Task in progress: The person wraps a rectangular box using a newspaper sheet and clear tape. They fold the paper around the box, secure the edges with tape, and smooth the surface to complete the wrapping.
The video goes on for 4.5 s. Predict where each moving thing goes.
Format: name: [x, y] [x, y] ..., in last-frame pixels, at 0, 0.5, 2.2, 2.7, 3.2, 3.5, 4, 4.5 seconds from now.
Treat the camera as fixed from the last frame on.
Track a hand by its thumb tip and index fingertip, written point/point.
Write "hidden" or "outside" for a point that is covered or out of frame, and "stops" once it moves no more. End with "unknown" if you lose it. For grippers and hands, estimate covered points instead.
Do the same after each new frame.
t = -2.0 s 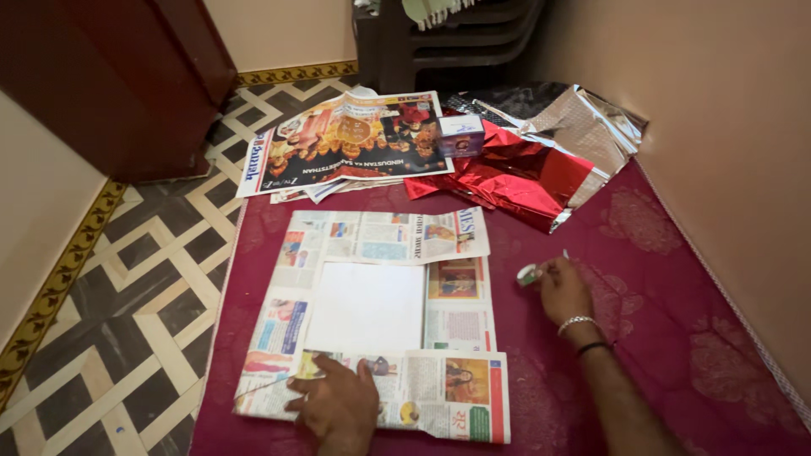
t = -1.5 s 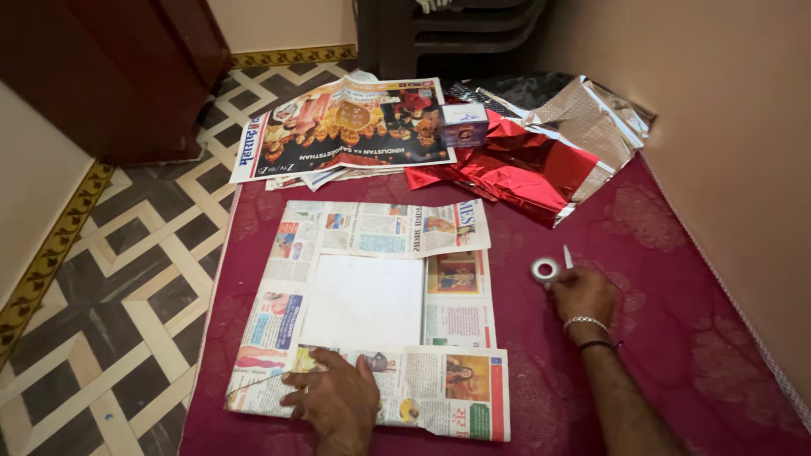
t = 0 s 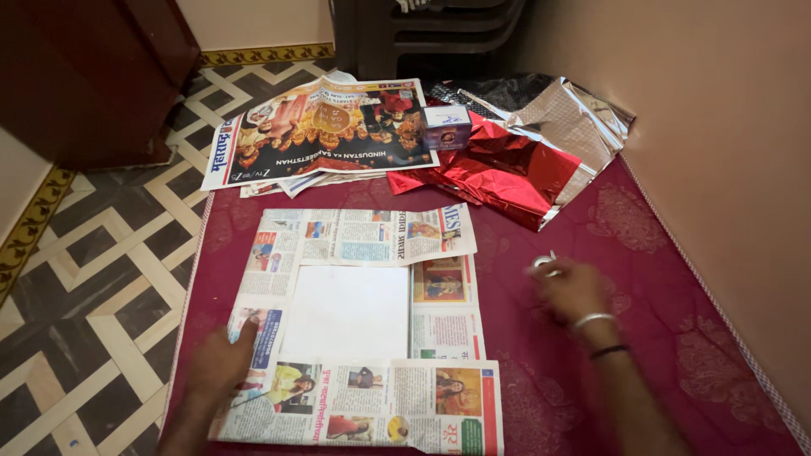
white box wrapped in newspaper: [355, 323] [382, 317] [368, 283] [333, 287] [287, 294] [289, 295] [272, 299] [285, 302]
left hand: [255, 320]/[240, 342] [276, 336]/[303, 346] [188, 282]/[147, 259] [202, 273]/[172, 256] [220, 271]/[191, 255] [220, 273]/[196, 244] [216, 275]/[206, 243] [220, 282]/[219, 251]
right hand: [543, 277]/[545, 284] [464, 286]/[473, 266] [570, 247]/[584, 222] [407, 313]/[440, 264] [123, 259]/[93, 167] [96, 233]/[31, 134] [88, 238]/[29, 204] [153, 305]/[130, 247]

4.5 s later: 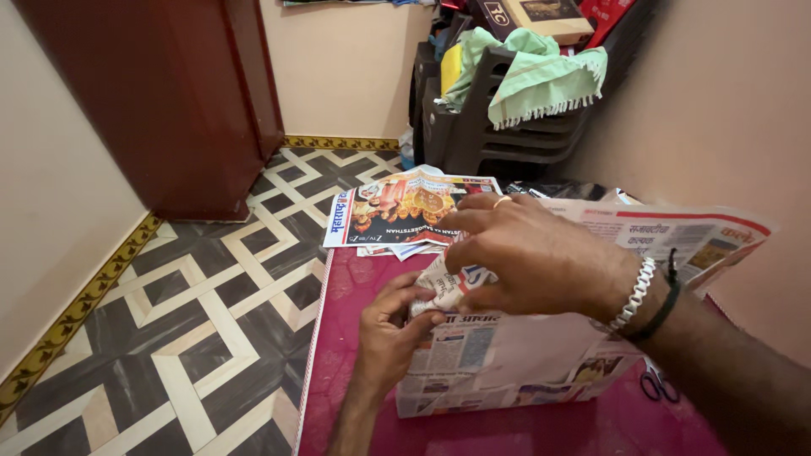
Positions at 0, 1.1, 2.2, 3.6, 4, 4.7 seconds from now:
left hand: [440, 315]/[434, 293] [433, 300]/[429, 281] [434, 300]/[436, 285] [414, 308]/[397, 289] [418, 305]/[401, 287] [413, 296]/[405, 289]
right hand: [469, 312]/[450, 273] [452, 288]/[436, 273] [454, 275]/[463, 269] [687, 318]/[690, 288] [696, 319]/[686, 285] [719, 281]/[690, 275]

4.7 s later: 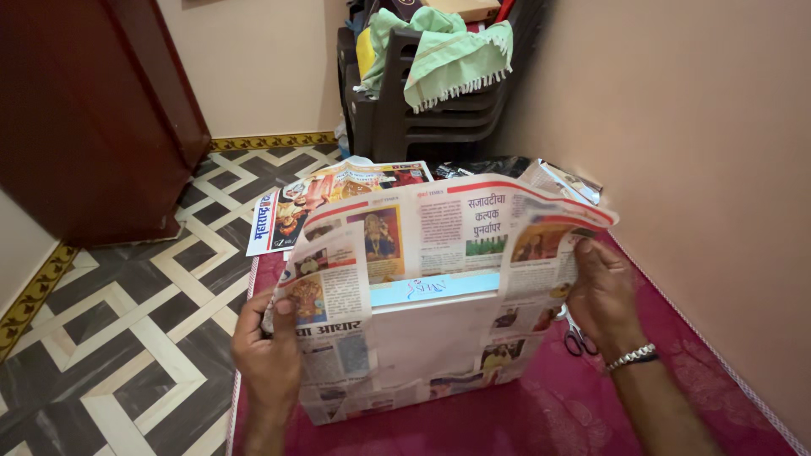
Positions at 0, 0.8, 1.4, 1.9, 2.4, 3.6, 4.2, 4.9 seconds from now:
white box wrapped in newspaper: [424, 319] [429, 320] [438, 324] [457, 325] [452, 327] [449, 328] [453, 328] [460, 331]
left hand: [289, 299]/[288, 292] [354, 348]/[296, 334] [611, 249]/[583, 259] [545, 197]/[524, 193] [553, 282]/[514, 223] [546, 255]/[566, 207] [565, 269]/[568, 212] [577, 281]/[571, 251]
right hand: [588, 241]/[567, 237] [561, 301]/[567, 262] [564, 310]/[558, 270] [563, 304]/[544, 281] [558, 299]/[539, 284] [555, 308]/[548, 297] [558, 302]/[551, 288] [563, 296]/[557, 281]

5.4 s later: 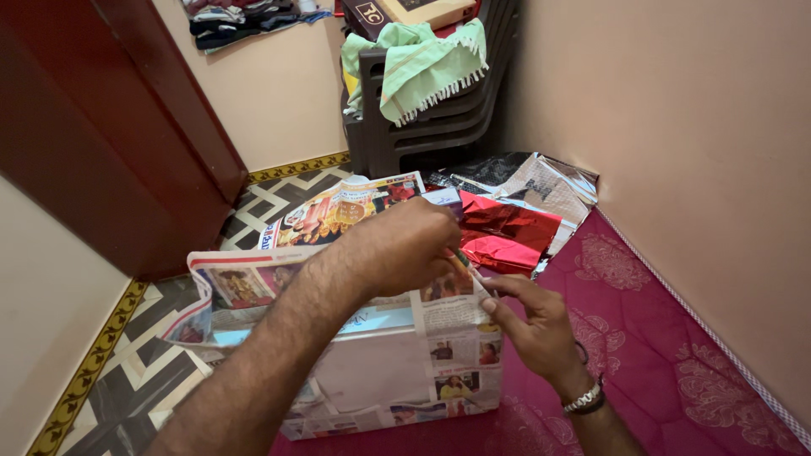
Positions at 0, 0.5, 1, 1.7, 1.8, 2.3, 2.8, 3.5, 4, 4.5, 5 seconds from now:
white box wrapped in newspaper: [360, 350] [358, 350] [358, 346] [361, 342] [360, 342] [366, 338] [371, 329] [372, 332] [372, 334] [361, 349] [370, 348]
left hand: [448, 271]/[445, 260] [437, 261]/[448, 256] [445, 246]/[456, 239] [455, 270]/[451, 263] [457, 270]/[450, 259] [102, 335]/[51, 344] [233, 319]/[239, 303] [240, 318]/[234, 315] [227, 318]/[236, 305] [223, 324]/[225, 316] [236, 343]/[227, 331]
right hand: [486, 305]/[483, 281] [484, 304]/[487, 278] [483, 299]/[486, 276] [486, 294]/[485, 278] [483, 300]/[485, 273] [488, 296]/[488, 276] [494, 288]/[495, 270] [495, 286]/[496, 265] [496, 284]/[497, 265] [492, 284]/[489, 270] [513, 298]/[528, 275]

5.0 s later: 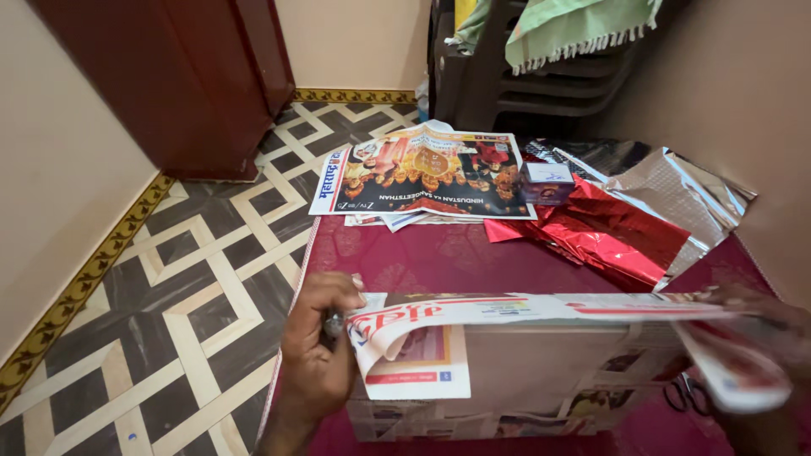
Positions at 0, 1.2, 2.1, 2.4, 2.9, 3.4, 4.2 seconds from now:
white box wrapped in newspaper: [520, 365] [539, 351] [541, 349] [538, 347] [529, 347] [499, 367] [490, 366]
left hand: [353, 317]/[352, 303] [371, 316]/[369, 286] [380, 308]/[374, 304] [376, 299]/[381, 286] [387, 307]/[392, 291] [400, 330]/[400, 302] [374, 330]/[389, 311]
right hand: [708, 344]/[732, 320] [731, 322]/[721, 307] [730, 325]/[715, 285] [728, 334]/[722, 292] [504, 397]/[515, 339] [400, 317]/[382, 272] [423, 302]/[391, 263]

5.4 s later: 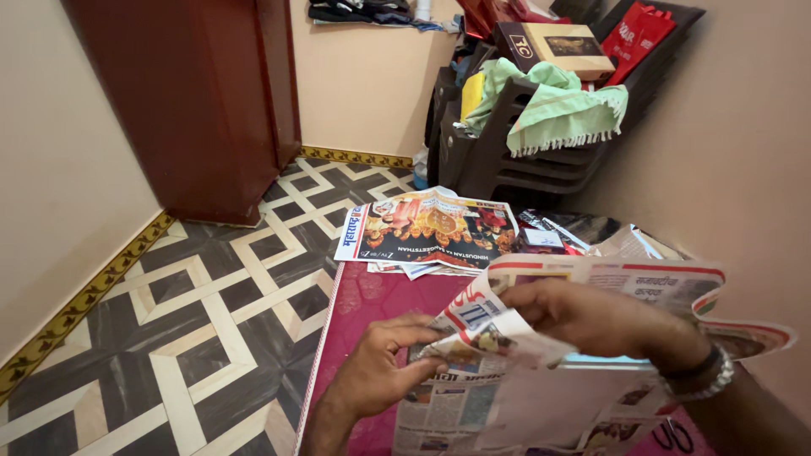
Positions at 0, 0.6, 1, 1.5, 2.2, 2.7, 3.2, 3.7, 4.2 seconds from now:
left hand: [443, 372]/[448, 342] [440, 373]/[453, 357] [442, 375]/[451, 348] [450, 360]/[451, 327] [452, 334]/[444, 296] [450, 341]/[443, 308] [430, 326]/[434, 321] [410, 327]/[412, 318] [423, 337]/[424, 324]
right hand: [515, 347]/[484, 330] [509, 324]/[500, 308] [504, 335]/[505, 314] [569, 288]/[571, 271] [464, 311]/[460, 299] [481, 290]/[469, 283] [667, 280]/[686, 257] [679, 341]/[676, 322] [670, 331]/[670, 311]

